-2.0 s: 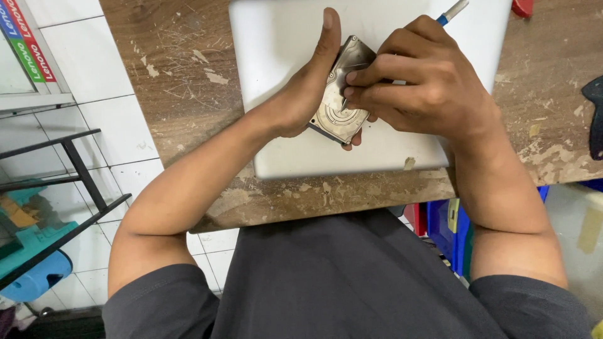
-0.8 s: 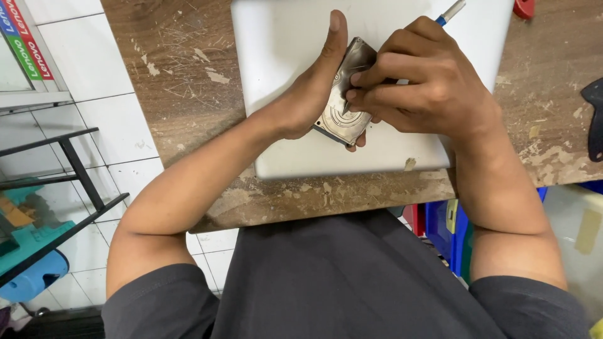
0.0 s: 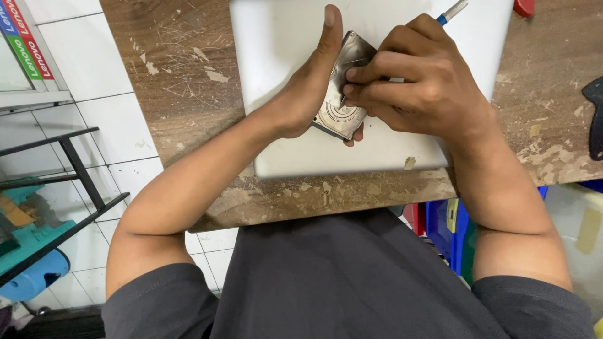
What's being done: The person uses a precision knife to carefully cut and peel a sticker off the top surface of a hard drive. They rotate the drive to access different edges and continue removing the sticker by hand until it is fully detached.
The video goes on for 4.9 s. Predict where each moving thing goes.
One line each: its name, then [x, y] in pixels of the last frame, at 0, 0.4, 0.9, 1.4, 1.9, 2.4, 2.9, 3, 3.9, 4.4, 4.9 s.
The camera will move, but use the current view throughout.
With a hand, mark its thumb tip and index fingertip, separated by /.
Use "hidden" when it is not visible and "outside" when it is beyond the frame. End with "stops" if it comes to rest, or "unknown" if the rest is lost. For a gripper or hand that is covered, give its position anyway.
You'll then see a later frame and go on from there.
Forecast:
silver hard drive: [347, 88] [346, 85] [348, 87] [348, 86] [349, 86] [347, 88] [345, 90] [347, 92] [342, 55] [328, 47] [326, 47]
precision knife with blue and silver handle: [403, 54] [403, 52] [410, 49] [414, 48] [414, 48] [409, 51] [406, 51] [403, 55] [440, 37] [411, 54] [407, 56]
left hand: [331, 13]/[384, 74] [326, 10]/[389, 63] [323, 11]/[394, 71] [324, 12]/[398, 65] [327, 13]/[391, 80] [335, 13]/[387, 83] [340, 14]/[375, 90] [351, 20]/[375, 104] [329, 33]/[366, 22] [306, 15]/[342, 6] [306, 13]/[337, 0]
right hand: [341, 92]/[351, 92] [335, 84]/[356, 87] [348, 87]/[364, 83] [347, 88]/[366, 86] [347, 88]/[364, 88] [343, 92]/[360, 88] [343, 86]/[358, 93] [338, 87]/[351, 99] [376, 46]/[385, 42] [370, 42]/[356, 53] [362, 50]/[352, 60]

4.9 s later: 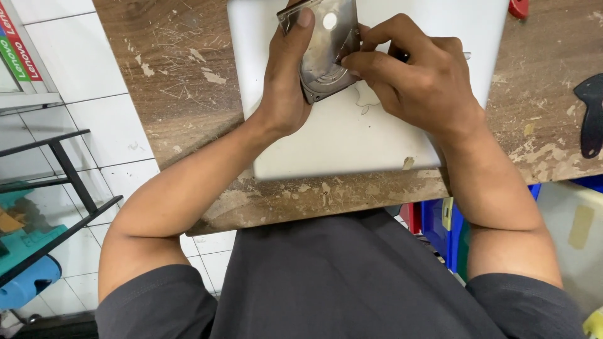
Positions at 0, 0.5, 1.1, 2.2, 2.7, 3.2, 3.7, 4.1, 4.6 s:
silver hard drive: [326, 48] [329, 48] [321, 46] [314, 49] [315, 48] [317, 44] [327, 39] stops
precision knife with blue and silver handle: [405, 57] [406, 56] [402, 59] [398, 63] [386, 73] [409, 54] [447, 27] [450, 25] [425, 38]
left hand: [306, 14]/[336, 1] [309, 15]/[340, 4] [338, 24]/[337, 5] [329, 16]/[331, 15] [329, 18]/[335, 29] [317, 16]/[342, 9] [354, 50]/[351, 13] [367, 71]/[358, 24] [304, 15]/[349, 5]
right hand: [361, 51]/[351, 61] [364, 46]/[351, 59] [337, 61]/[354, 63] [336, 54]/[363, 74] [329, 67]/[346, 83] [353, 46]/[376, 71] [384, 33]/[406, 20] [384, 24]/[408, 15] [377, 45]/[368, 40]

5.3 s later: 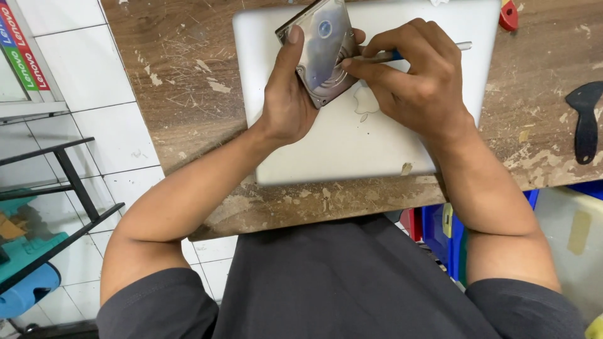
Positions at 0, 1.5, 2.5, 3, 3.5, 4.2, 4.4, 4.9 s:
silver hard drive: [321, 52] [327, 56] [327, 56] [337, 69] [340, 80] [343, 83] [343, 83] [338, 85]
precision knife with blue and silver handle: [405, 55] [405, 62] [410, 58] [431, 41] [426, 41] [432, 46] [431, 46] [425, 47]
left hand: [294, 29]/[347, 24] [291, 25]/[359, 33] [290, 24]/[357, 26] [301, 34]/[366, 39] [305, 44]/[360, 37] [311, 59]/[370, 29] [309, 59]/[369, 31] [306, 56]/[367, 36]
right hand: [354, 49]/[347, 62] [349, 65]/[346, 78] [353, 53]/[355, 67] [408, 23]/[397, 22] [402, 29]/[386, 32] [396, 38]/[391, 45] [395, 38]/[389, 44] [391, 38]/[384, 46]

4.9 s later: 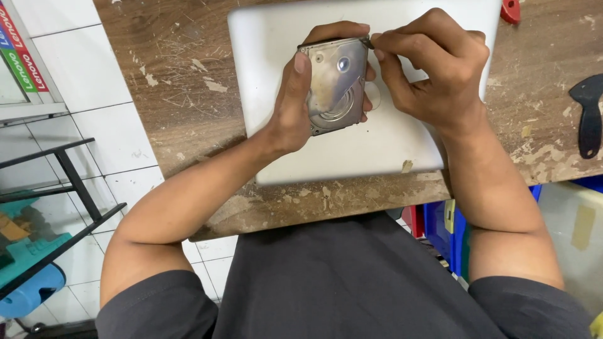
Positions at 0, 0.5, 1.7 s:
silver hard drive: [334, 85] [334, 84] [344, 98]
left hand: [300, 56]/[364, 33] [296, 61]/[364, 31] [281, 50]/[374, 41]
right hand: [388, 34]/[381, 43] [379, 47]/[372, 55] [378, 54]/[390, 39]

